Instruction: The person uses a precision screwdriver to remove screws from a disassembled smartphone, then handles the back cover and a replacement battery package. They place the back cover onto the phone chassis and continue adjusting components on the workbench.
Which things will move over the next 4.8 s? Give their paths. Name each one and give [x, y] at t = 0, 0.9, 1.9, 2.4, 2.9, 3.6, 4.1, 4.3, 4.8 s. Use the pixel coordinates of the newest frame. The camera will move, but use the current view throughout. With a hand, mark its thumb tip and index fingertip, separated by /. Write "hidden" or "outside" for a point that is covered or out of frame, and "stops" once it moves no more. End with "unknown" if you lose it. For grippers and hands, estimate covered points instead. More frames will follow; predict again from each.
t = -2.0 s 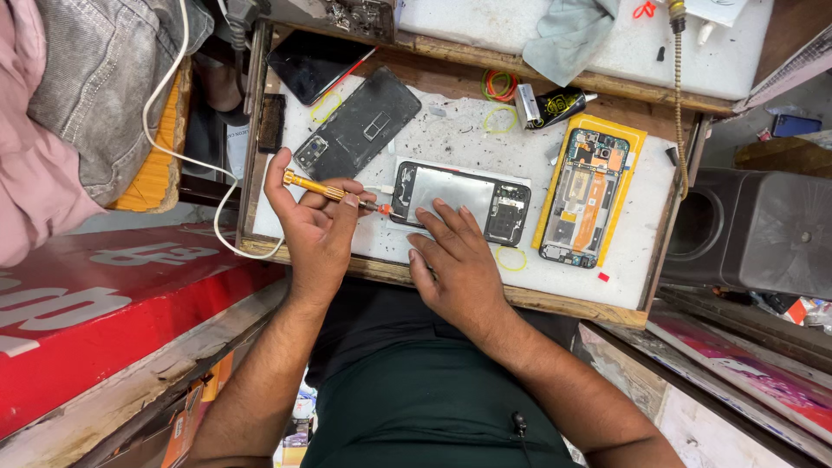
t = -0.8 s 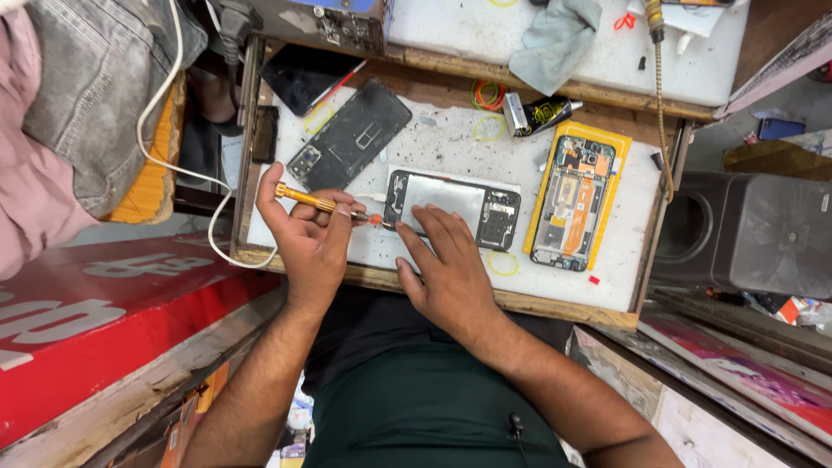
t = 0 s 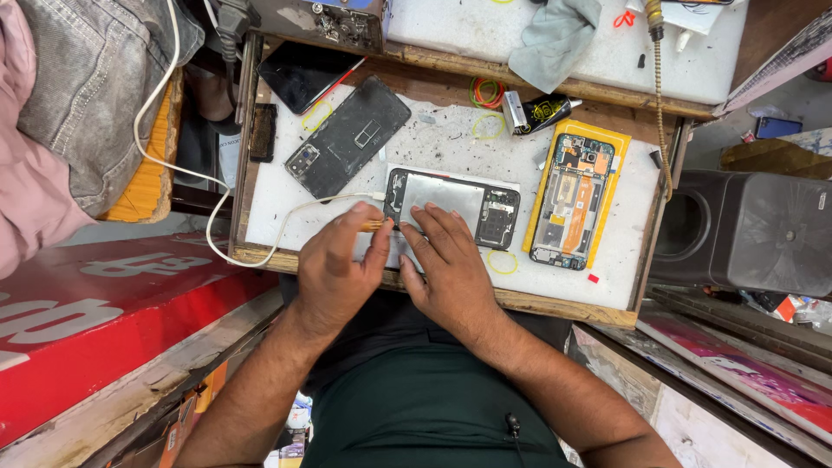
gold precision screwdriver: [372, 225] hidden hidden hidden [264, 185] [317, 189] [319, 193] [323, 192] [327, 196]
left hand: [392, 219]/[365, 197] [396, 226]/[398, 200] [393, 238]/[416, 211] [402, 241]/[421, 211] [286, 169]/[208, 134] [336, 178]/[257, 132] [338, 180]/[265, 137] [340, 181]/[268, 139] [350, 193]/[289, 150]

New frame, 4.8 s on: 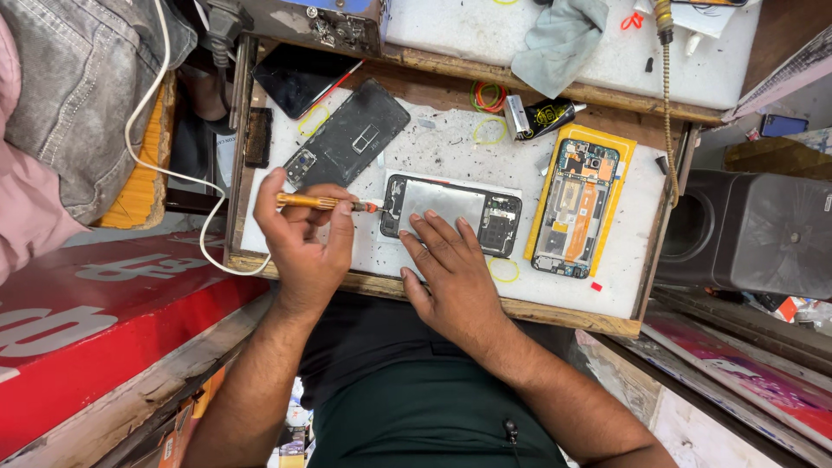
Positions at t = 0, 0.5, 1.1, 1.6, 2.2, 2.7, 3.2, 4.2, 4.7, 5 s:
gold precision screwdriver: [325, 203] hidden hidden hidden [386, 207] [379, 206] [289, 171] [250, 177] [242, 195] [244, 200]
left hand: [348, 199]/[285, 157] [383, 225]/[411, 201] [389, 210]/[396, 178] [387, 207]/[391, 178] [374, 212]/[391, 183] [385, 223]/[384, 188] [304, 167]/[247, 123] [272, 175]/[187, 142] [263, 193]/[175, 168] [264, 199]/[177, 173]
right hand: [407, 274]/[404, 233] [408, 273]/[406, 233] [403, 273]/[400, 233] [404, 269]/[401, 232] [405, 271]/[402, 233] [407, 274]/[404, 235] [411, 271]/[407, 231] [371, 181]/[358, 172] [347, 191]/[354, 185] [362, 178]/[360, 175]

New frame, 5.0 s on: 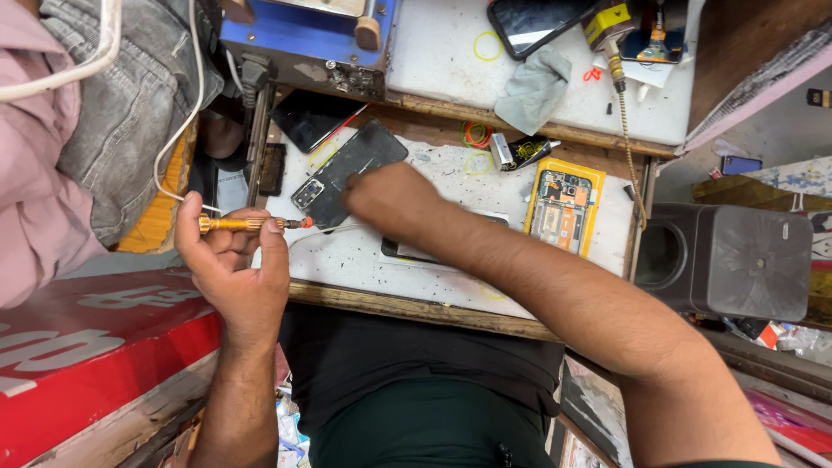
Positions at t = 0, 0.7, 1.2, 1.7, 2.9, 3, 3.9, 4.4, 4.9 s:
gold precision screwdriver: [254, 224] [258, 219] [259, 224] [257, 217] [279, 217] [281, 219] [406, 253] [426, 261] [420, 262]
left hand: [271, 224]/[195, 198] [277, 215]/[202, 191] [275, 222]/[199, 196] [276, 217]/[200, 193] [298, 219]/[228, 185] [299, 220]/[229, 185] [416, 258]/[369, 215] [437, 266]/[407, 234] [431, 261]/[400, 241]
right hand: [362, 205]/[359, 203] [350, 214]/[351, 210] [342, 214]/[330, 210] [369, 184]/[374, 171] [399, 218]/[392, 203] [405, 222]/[397, 205] [456, 266]/[465, 256] [451, 272]/[459, 264] [434, 271]/[446, 256]

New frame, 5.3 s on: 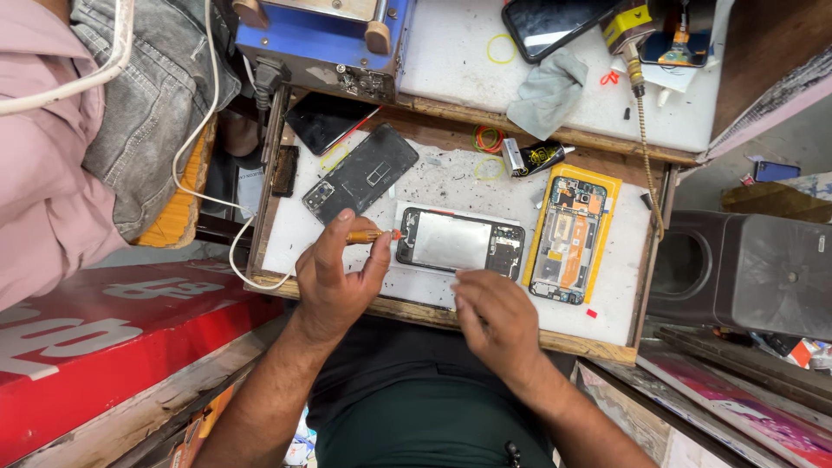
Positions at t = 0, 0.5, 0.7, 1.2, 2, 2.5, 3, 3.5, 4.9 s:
gold precision screwdriver: [370, 237] [374, 225] [391, 222] [390, 221] [389, 219] [370, 214] [350, 208] [331, 203] [428, 235]
phone frame with orange flex cables: [568, 241] [568, 241] [568, 241] [571, 233] [581, 221] stops
yellow padded package: [572, 234] [572, 234] [572, 234] [576, 228] [584, 216] stops
left hand: [389, 235]/[349, 212] [395, 225]/[364, 197] [405, 228]/[388, 202] [399, 225]/[413, 194] [393, 214]/[397, 182] [400, 224]/[406, 198] [397, 233]/[411, 204] [345, 202]/[311, 165] [431, 242]/[408, 194]
right hand: [458, 295]/[457, 285] [464, 313]/[462, 304] [482, 308]/[478, 299] [462, 306]/[460, 284] [471, 304]/[474, 280] [468, 308]/[468, 290] [478, 304]/[474, 288] [481, 303]/[476, 289] [484, 297]/[487, 274]

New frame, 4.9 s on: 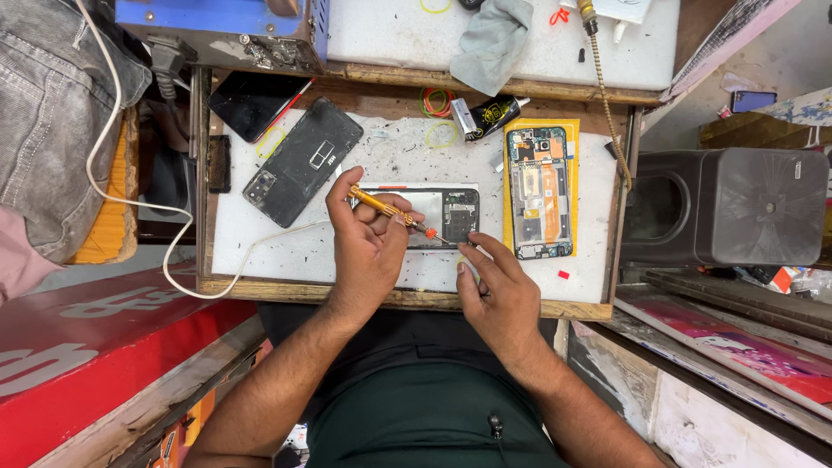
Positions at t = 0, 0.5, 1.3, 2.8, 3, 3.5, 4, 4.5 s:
gold precision screwdriver: [394, 213] [394, 213] hidden [471, 253] [470, 254] [472, 251] [331, 288] [241, 289]
left hand: [398, 220]/[367, 171] [401, 220]/[367, 174] [445, 272]/[494, 252] [464, 271]/[517, 262] [462, 271]/[512, 266] [472, 266]/[520, 253] [344, 292]/[301, 278] [261, 291]/[181, 281]
right hand: [461, 268]/[461, 245] [454, 271]/[453, 244] [493, 268]/[488, 252] [407, 148]/[400, 136] [377, 150]/[371, 138] [364, 159]/[359, 148] [354, 158]/[355, 156] [339, 157]/[332, 148]

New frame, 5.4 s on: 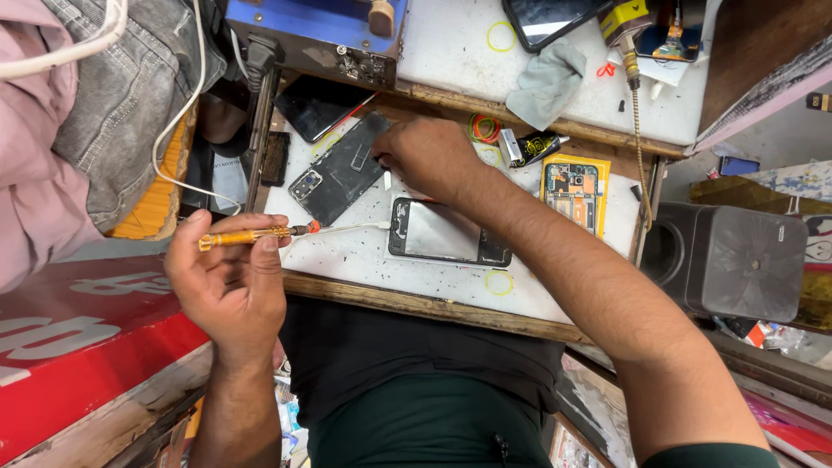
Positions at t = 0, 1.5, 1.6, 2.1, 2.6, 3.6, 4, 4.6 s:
gold precision screwdriver: [257, 235] [290, 239] [309, 239] [438, 258] [457, 259] [471, 206] hidden hidden
left hand: [269, 233]/[206, 215] [300, 242]/[245, 208] [317, 244]/[268, 209] [446, 269]/[423, 231] [466, 268]/[448, 235] [480, 212]/[478, 177] [488, 222]/[533, 191] [500, 220]/[538, 192]
right hand: [379, 165]/[375, 156] [369, 159]/[377, 149] [410, 184]/[422, 180] [465, 272]/[473, 259] [463, 268]/[473, 256] [464, 290]/[464, 272] [484, 288]/[489, 264] [476, 286]/[481, 261]

